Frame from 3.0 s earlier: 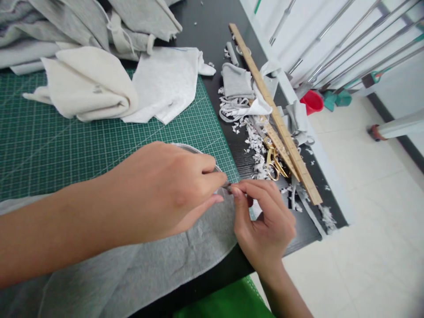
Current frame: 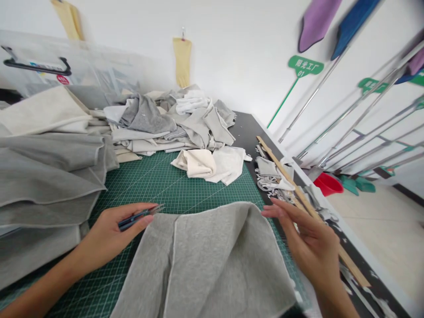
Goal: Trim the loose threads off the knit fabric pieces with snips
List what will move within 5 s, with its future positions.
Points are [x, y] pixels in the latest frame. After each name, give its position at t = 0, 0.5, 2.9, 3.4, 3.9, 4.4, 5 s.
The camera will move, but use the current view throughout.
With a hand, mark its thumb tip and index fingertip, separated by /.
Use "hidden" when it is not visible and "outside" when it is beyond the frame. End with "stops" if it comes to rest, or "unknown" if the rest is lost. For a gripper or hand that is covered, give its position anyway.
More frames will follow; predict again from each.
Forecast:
grey knit fabric piece: [205, 263] [206, 247] [209, 268] [207, 263] [207, 265] [206, 267] [211, 263]
blue thread snips: [140, 216] [141, 212] hidden [143, 214] [185, 221] stops
right hand: [274, 211]/[269, 200] [226, 207]/[224, 199] [223, 223]/[223, 224] [224, 222]/[224, 228] [216, 228]/[220, 228] [211, 235]/[209, 230] [206, 225]/[207, 233]

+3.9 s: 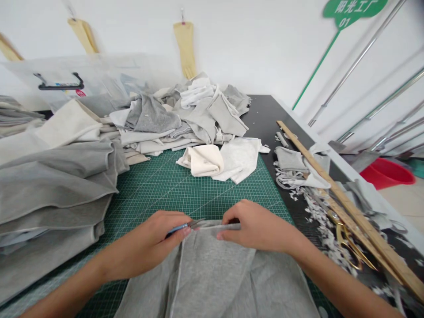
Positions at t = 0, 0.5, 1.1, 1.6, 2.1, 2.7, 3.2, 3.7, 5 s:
grey knit fabric piece: [213, 274] [212, 275] [218, 271] [219, 278] [219, 285] [219, 285] [219, 286] [217, 290] [210, 294]
blue thread snips: [184, 228] [189, 230] [183, 232] [191, 233] [190, 236] [193, 233] [195, 230] [191, 230] [171, 227]
left hand: [191, 229]/[190, 239] [190, 236]/[201, 227] [181, 240]/[194, 222] [187, 241]/[199, 227] [186, 241]/[198, 225] [186, 242]/[198, 224] [190, 237]/[199, 221] [195, 227]/[203, 217] [181, 231]/[192, 220]
right hand: [219, 237]/[225, 237] [213, 245]/[212, 238] [208, 234]/[211, 241] [210, 232]/[210, 239] [211, 231]/[208, 235] [212, 231]/[208, 236] [212, 230]/[208, 235] [210, 232]/[211, 241] [211, 232]/[211, 240]

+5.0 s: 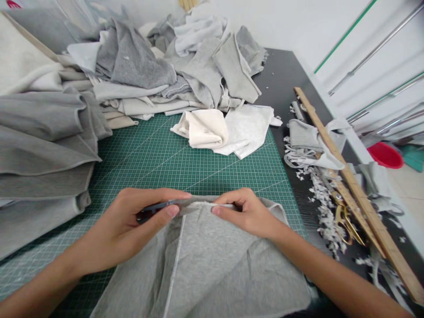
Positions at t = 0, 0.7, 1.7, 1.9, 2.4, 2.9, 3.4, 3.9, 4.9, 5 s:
blue thread snips: [164, 206] [181, 208] [177, 205] [184, 206] [198, 202] [201, 201] [192, 199] [177, 191] [166, 184] [166, 185]
left hand: [177, 210]/[190, 198] [191, 212]/[203, 192] [183, 209]/[198, 193] [190, 209]/[203, 195] [194, 207]/[209, 195] [196, 206]/[211, 196] [199, 198]/[211, 190] [186, 193]/[196, 183] [176, 186]/[185, 174] [177, 186]/[185, 174]
right hand: [211, 210]/[210, 217] [212, 209]/[211, 215] [213, 208]/[213, 214] [213, 209]/[212, 214] [214, 209]/[213, 214] [214, 210]/[217, 218] [211, 214]/[208, 216] [209, 216]/[203, 206] [388, 219]/[379, 214] [378, 230]/[365, 223]

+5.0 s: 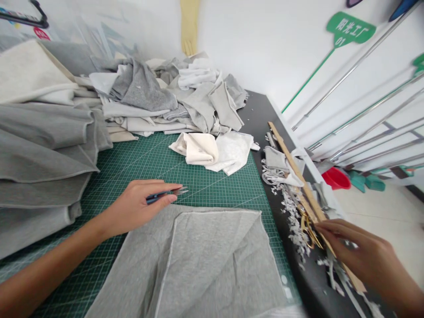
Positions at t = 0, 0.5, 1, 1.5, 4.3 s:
blue thread snips: [166, 195] [167, 195] [165, 190] [158, 185] [160, 183]
left hand: [176, 196]/[183, 186] [176, 198]/[183, 188] [174, 191]/[181, 184] [171, 183]/[179, 178] [170, 182]/[178, 176]
right hand: [325, 231]/[318, 227] [322, 240]/[316, 231] unknown

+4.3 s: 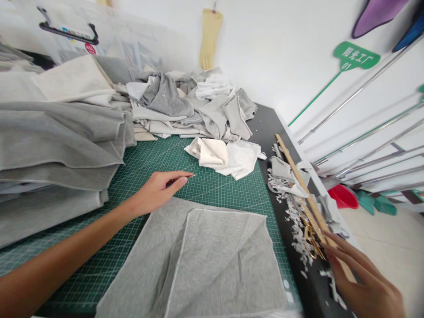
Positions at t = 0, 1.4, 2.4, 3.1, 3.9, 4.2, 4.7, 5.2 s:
blue thread snips: [178, 179] [171, 176] [172, 175] [173, 175] [175, 176] [187, 187] [193, 203] [187, 199]
left hand: [187, 179]/[192, 176] [185, 173]/[189, 170] [185, 173]/[189, 170] [186, 173]/[189, 170] [189, 175]/[193, 172] [204, 188]/[207, 186] [203, 206]/[210, 198] [195, 190]/[200, 199]
right hand: [329, 257]/[323, 246] [333, 249]/[314, 234] [303, 229]/[296, 216] [297, 220]/[294, 210] [219, 224]/[216, 204] [218, 228]/[213, 216] [219, 226]/[219, 229] [219, 224]/[215, 224]

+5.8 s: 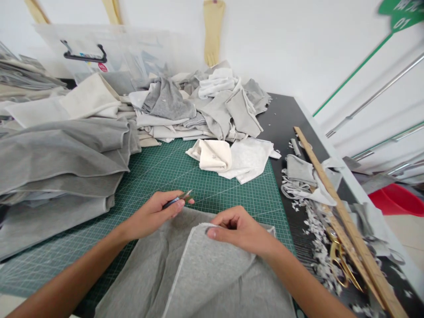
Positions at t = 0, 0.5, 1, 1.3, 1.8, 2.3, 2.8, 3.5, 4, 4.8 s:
grey knit fabric piece: [202, 269] [194, 271] [194, 269] [192, 274] [193, 288] [195, 292] [207, 292] [211, 278] [210, 279] [200, 275]
blue thread snips: [177, 200] [174, 202] [188, 226] [182, 218] [184, 228] [183, 232] [194, 257] [201, 265] [206, 261] [209, 258]
left hand: [184, 202]/[191, 206] [186, 214]/[191, 207] [196, 239]/[181, 242] [197, 231]/[185, 236] [198, 251]/[186, 240] [200, 249]/[195, 250] [177, 271]/[187, 249] [202, 273]/[208, 251] [204, 270]/[209, 247] [206, 271]/[210, 250]
right hand: [205, 237]/[210, 243] [207, 219]/[214, 231] [212, 215]/[216, 226] [217, 217]/[220, 225] [220, 232]/[218, 228] [212, 244]/[218, 248] [222, 245]/[226, 251] [227, 243]/[228, 250] stops

